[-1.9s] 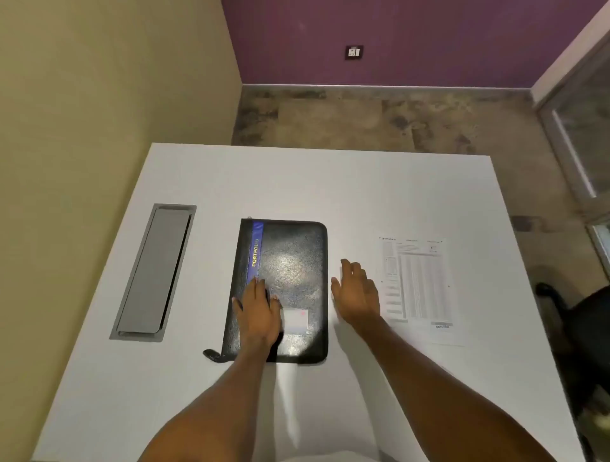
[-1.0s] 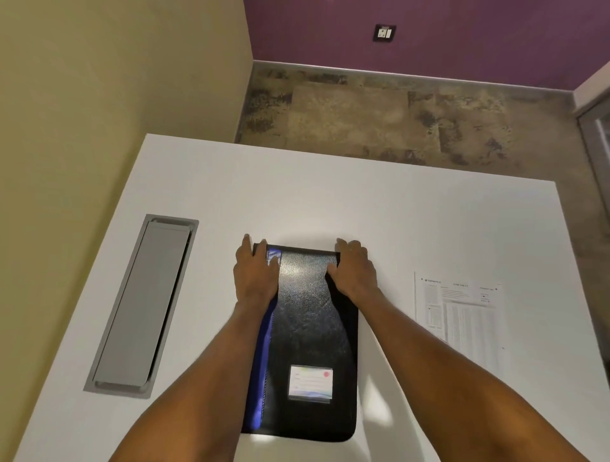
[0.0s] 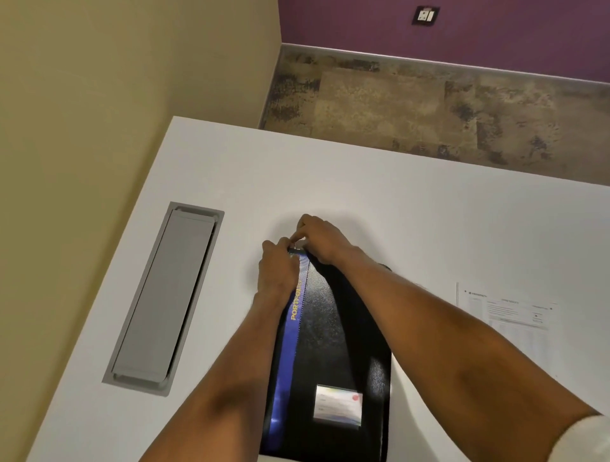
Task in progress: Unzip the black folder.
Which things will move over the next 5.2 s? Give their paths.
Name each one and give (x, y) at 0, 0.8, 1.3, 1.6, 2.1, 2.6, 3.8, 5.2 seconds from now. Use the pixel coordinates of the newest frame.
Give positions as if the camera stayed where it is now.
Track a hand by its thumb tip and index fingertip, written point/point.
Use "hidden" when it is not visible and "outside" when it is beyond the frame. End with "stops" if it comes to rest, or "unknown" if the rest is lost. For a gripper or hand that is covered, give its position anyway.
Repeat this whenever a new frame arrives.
left hand: (291, 254)/(291, 248) (290, 247)/(292, 248) (287, 247)/(293, 250) (283, 247)/(291, 250) (277, 253)/(288, 255) (308, 247)/(306, 241) (397, 289)/(387, 277) outside/(385, 427)
right hand: (304, 244)/(295, 242) (309, 246)/(294, 241) (304, 246)/(304, 248) (324, 245)/(327, 244) (391, 265)/(388, 267) (399, 309)/(396, 313) (398, 357)/(396, 351) (396, 458)/outside

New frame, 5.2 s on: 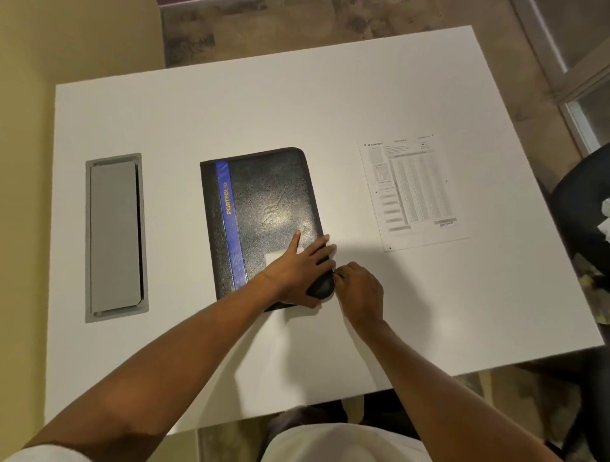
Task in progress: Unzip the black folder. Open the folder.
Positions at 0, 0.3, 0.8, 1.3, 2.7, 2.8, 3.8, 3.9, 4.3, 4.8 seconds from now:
black zippered portfolio folder: (266, 229) (266, 228) (267, 226) (269, 221) (235, 249) (225, 250) (216, 243) stops
left hand: (318, 305)/(330, 261) (320, 305)/(326, 258) (321, 300)/(326, 256) (321, 296)/(323, 255) (171, 266)/(170, 240) (139, 271)/(137, 245) (144, 304)/(106, 292) (146, 305)/(117, 298) (148, 304)/(126, 297) (253, 245)/(233, 232)
right hand: (340, 274)/(338, 283) (345, 288)/(342, 298) (296, 321)/(299, 325) (248, 328)/(251, 334) (321, 299)/(325, 264) (324, 299)/(326, 265) (329, 297)/(334, 263) (329, 297)/(334, 262) (331, 287)/(330, 259) (371, 230)/(378, 197)

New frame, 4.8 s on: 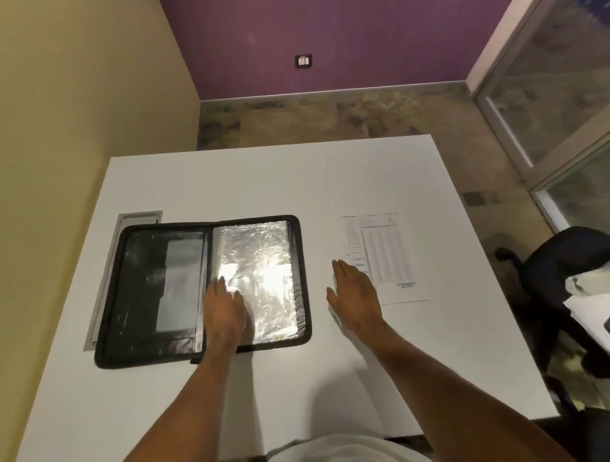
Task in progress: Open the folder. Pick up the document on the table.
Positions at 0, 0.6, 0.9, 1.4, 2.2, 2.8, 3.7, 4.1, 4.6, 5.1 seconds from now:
printed white paper document: (382, 258) (382, 258) (382, 258) (376, 253) (379, 252) (388, 224) (392, 241) (387, 237) (339, 240) (280, 237)
left hand: (235, 292)/(220, 280) (346, 252)/(331, 243) (354, 259)/(343, 253) (357, 244)/(341, 249) (351, 245)/(350, 239) (378, 215)/(375, 202) (379, 241)/(373, 231) (376, 240)/(369, 231) (326, 241)/(322, 230) (263, 240)/(260, 229)
right hand: (330, 286)/(338, 259) (405, 244)/(415, 236) (407, 245)/(417, 240) (405, 248)/(413, 239) (405, 234)/(409, 226) (413, 220)/(407, 212) (412, 242)/(417, 232) (408, 237)/(410, 229) (360, 233)/(357, 223) (296, 226)/(294, 217)

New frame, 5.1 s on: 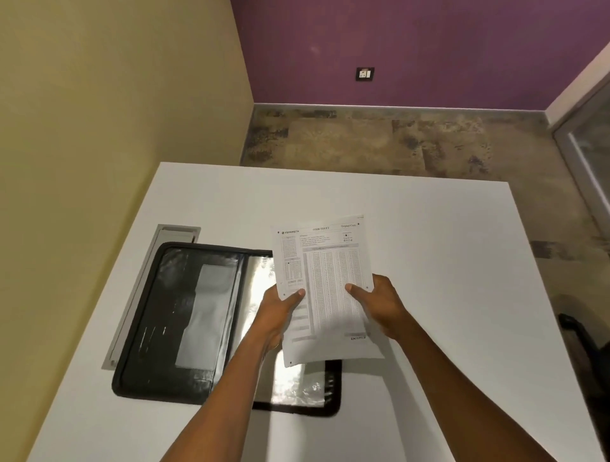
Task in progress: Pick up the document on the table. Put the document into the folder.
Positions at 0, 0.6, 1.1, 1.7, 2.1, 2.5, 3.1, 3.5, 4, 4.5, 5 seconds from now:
printed white paper document: (325, 290) (318, 264) (340, 252) (337, 221) (305, 195) (275, 195) (266, 201) (265, 204) (276, 214) (294, 182) (292, 189)
left hand: (306, 292)/(304, 277) (263, 264)/(265, 261) (261, 263)/(261, 267) (262, 261)/(266, 260) (273, 268)/(276, 268) (272, 273)/(272, 268) (293, 270)/(293, 267) (308, 264)/(310, 261) (314, 272)/(314, 272) (283, 266)/(284, 267) (276, 263)/(276, 266)
right hand: (346, 284)/(345, 273) (335, 256)/(336, 250) (355, 249)/(358, 239) (351, 222)/(355, 213) (323, 196)/(327, 187) (294, 192)/(295, 185) (282, 196)/(282, 191) (282, 199)/(281, 193) (289, 209)/(289, 204) (309, 181)/(311, 172) (309, 187)/(308, 179)

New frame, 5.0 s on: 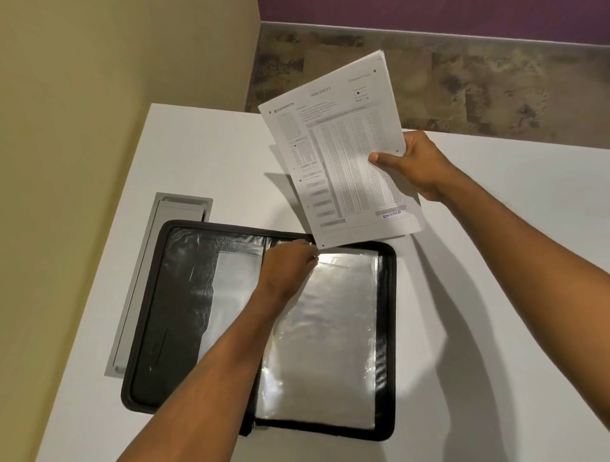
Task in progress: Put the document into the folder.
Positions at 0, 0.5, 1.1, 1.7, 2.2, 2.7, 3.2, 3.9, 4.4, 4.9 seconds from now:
printed white paper document: (344, 158) (326, 185) (315, 198) (317, 206) (319, 213) (321, 217) (323, 217) (331, 215) (334, 228) (337, 232)
left hand: (315, 256)/(314, 257) (334, 258)/(333, 252) (362, 274)/(369, 276) (363, 286)/(370, 280) (372, 273)/(375, 271) (377, 266)/(382, 263) (383, 264)/(381, 268) (383, 264)/(380, 271) (386, 257)/(385, 264) (382, 255)/(382, 261)
right hand: (372, 156)/(368, 143) (349, 182)/(345, 171) (334, 193)/(330, 185) (335, 201)/(333, 196) (334, 200)/(340, 202) (335, 202)/(347, 205) (347, 206)/(347, 209) (357, 214)/(354, 211) (359, 235)/(356, 230) (377, 224)/(380, 226)

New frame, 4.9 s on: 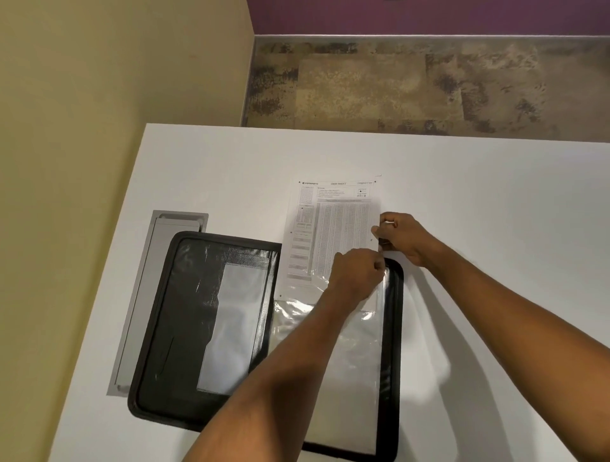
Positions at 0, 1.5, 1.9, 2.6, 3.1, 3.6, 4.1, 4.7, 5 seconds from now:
printed white paper document: (331, 241) (325, 317) (324, 342) (324, 354) stops
left hand: (378, 262)/(378, 268) (375, 270)/(383, 282) (377, 265)/(381, 273) (365, 271)/(373, 263) (323, 272)/(321, 268) (311, 269)/(312, 272) (312, 262)/(315, 255) (192, 273)/(173, 262) (176, 285)/(157, 282)
right hand: (372, 231)/(374, 233) (353, 241)/(352, 249) (354, 239)/(358, 273) (375, 278)/(364, 270) (376, 273)/(374, 277) (376, 271)/(376, 277) (386, 275)/(385, 281) (353, 375)/(370, 338) (369, 386)/(385, 351)

